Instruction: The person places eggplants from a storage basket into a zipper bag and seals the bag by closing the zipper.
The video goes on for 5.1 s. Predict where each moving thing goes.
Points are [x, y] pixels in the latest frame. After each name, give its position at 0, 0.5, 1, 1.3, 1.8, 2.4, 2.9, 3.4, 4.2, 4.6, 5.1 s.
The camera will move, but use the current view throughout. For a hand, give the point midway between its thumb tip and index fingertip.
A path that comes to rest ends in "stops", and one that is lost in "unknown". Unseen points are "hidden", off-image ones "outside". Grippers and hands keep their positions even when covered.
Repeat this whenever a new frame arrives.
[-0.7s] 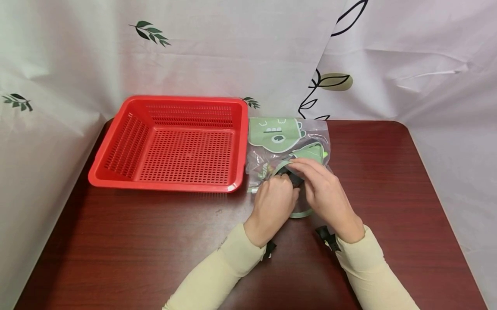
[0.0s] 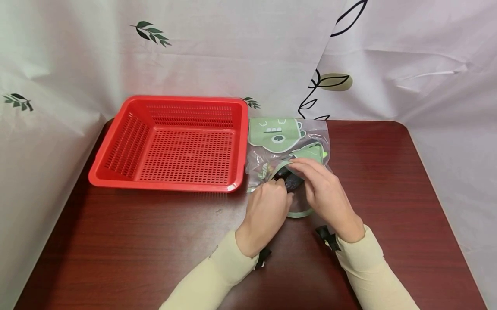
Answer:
left hand: [283, 193] [272, 201] [258, 199] [251, 199] [241, 205] [246, 205] [248, 201] [246, 202] [244, 206] stops
right hand: [295, 170] [295, 170] [296, 175] [297, 180] [287, 190] [260, 203] [254, 198] [256, 197] [252, 201] stops

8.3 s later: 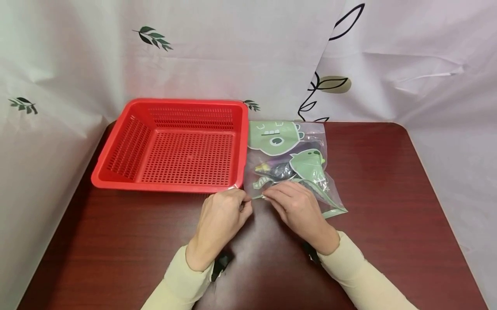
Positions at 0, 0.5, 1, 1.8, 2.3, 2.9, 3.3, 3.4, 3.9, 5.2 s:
left hand: [243, 205] [243, 205] [242, 206] [240, 204] [238, 202] [237, 201] [237, 200] [237, 201] [237, 200] [233, 199]
right hand: [260, 198] [262, 198] [264, 199] [268, 195] [270, 193] [274, 191] [276, 190] [276, 190] [278, 190] [283, 188]

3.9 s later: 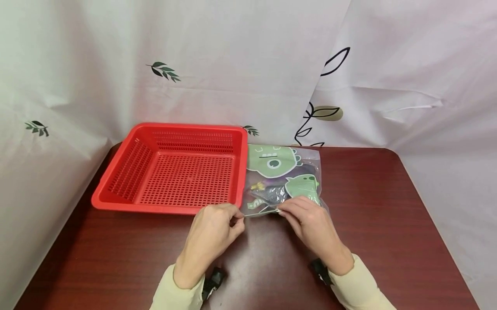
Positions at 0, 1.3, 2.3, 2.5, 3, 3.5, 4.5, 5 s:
right hand: [275, 213] [281, 211] [284, 210] [285, 209] [286, 209] [288, 209] [291, 208] [294, 207]

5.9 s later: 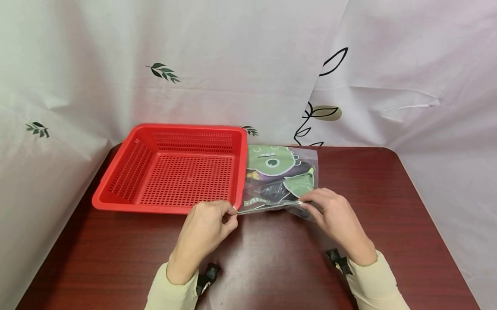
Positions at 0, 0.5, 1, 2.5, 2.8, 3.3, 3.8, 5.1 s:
right hand: [298, 206] [301, 206] [304, 205] [307, 205] [308, 204] [310, 204] [312, 204] [319, 205]

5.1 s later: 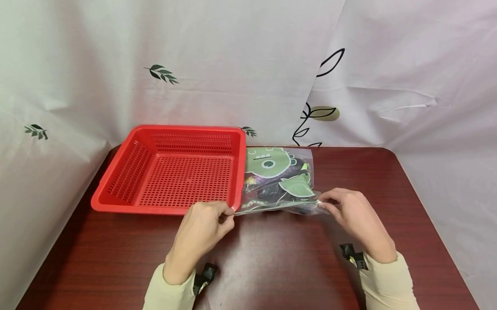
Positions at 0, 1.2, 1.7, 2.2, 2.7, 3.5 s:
right hand: [318, 205] [325, 206] [329, 206] [332, 206] [333, 206] [330, 216]

